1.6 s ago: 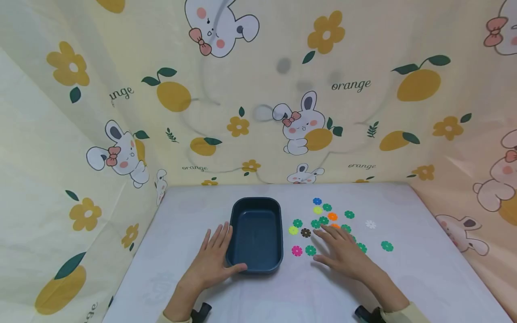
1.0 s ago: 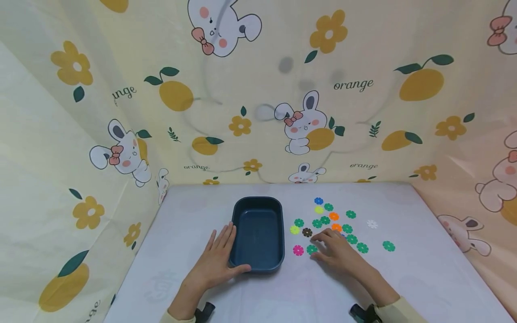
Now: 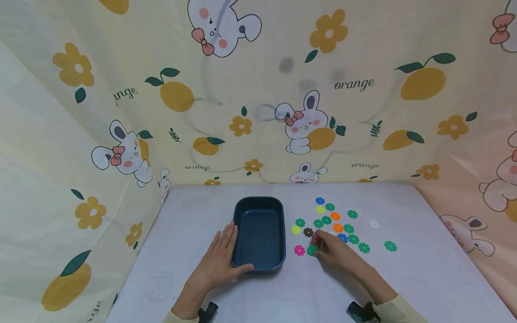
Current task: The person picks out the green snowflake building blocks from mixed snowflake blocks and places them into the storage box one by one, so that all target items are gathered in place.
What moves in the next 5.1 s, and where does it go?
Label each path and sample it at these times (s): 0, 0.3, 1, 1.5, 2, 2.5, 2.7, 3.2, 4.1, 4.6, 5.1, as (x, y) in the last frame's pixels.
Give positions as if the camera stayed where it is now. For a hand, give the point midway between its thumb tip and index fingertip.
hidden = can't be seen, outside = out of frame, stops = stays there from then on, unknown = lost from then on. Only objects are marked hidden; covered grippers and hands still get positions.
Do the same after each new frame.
green snowflake block: (312, 250) (310, 250) (296, 232) (275, 232) (257, 237) (247, 241) (246, 243) (246, 246) stops
right hand: (317, 250) (318, 246) (303, 229) (282, 229) (264, 233) (254, 236) (253, 238) (252, 241) (252, 235) (269, 224) (293, 216)

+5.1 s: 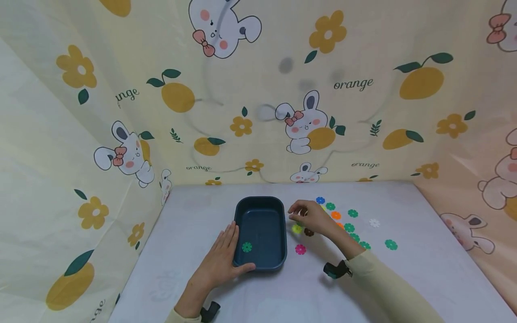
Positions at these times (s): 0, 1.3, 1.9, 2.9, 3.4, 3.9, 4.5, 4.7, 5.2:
green snowflake block: hidden (301, 221) (301, 221) (288, 213) (271, 221) (256, 227) (249, 231) (248, 232) (247, 237)
right hand: (294, 216) (306, 221) (306, 220) (295, 211) (277, 219) (262, 224) (256, 227) (255, 229) (254, 232)

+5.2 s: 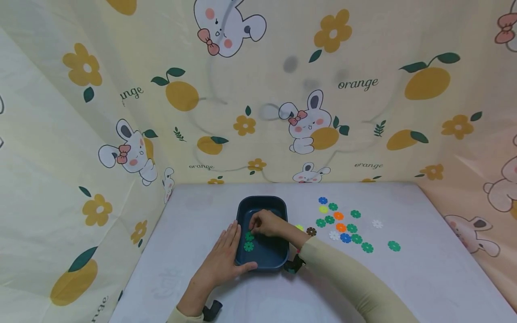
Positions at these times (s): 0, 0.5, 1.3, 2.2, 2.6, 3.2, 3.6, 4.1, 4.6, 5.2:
green snowflake block: (321, 223) (321, 223) (321, 223) (321, 223) (321, 223) (321, 223) (320, 222) (315, 218) (298, 213) (273, 216)
right hand: (256, 231) (256, 227) (283, 213) (322, 217) (326, 221) (324, 223) (325, 221) (320, 215) (304, 212) (279, 213)

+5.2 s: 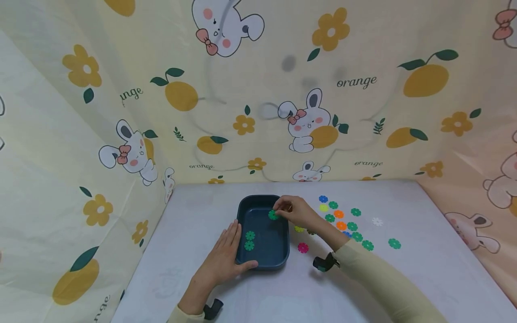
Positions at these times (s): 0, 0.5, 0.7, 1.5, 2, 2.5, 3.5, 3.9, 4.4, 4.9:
green snowflake block: (273, 214) (260, 217) (257, 219) (254, 221) (252, 225) stops
right hand: (280, 212) (266, 214) (263, 215) (260, 218) (259, 220) (258, 221) (261, 212) (284, 207) (314, 210) (333, 215)

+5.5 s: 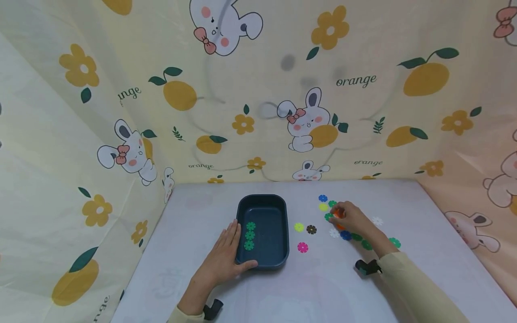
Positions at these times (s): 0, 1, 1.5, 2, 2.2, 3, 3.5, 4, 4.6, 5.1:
green snowflake block: (329, 217) (324, 216) (305, 209) (282, 215) (275, 219) (260, 236) (259, 240) (259, 243) stops
right hand: (334, 217) (330, 213) (312, 207) (288, 212) (280, 216) (264, 231) (263, 234) (263, 237) (262, 238) (265, 228)

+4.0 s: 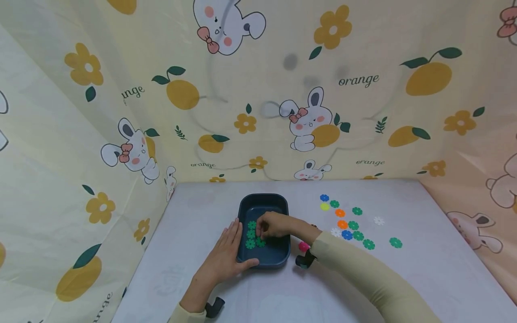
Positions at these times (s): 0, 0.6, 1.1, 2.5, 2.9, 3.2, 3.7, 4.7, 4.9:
green snowflake block: (334, 204) (334, 204) (334, 204) (334, 204) (334, 204) (334, 204) (335, 204) (326, 203) (320, 202)
right hand: (264, 236) (264, 237) (266, 227) (334, 203) (339, 201) (339, 202) (339, 203) (333, 200) (327, 200)

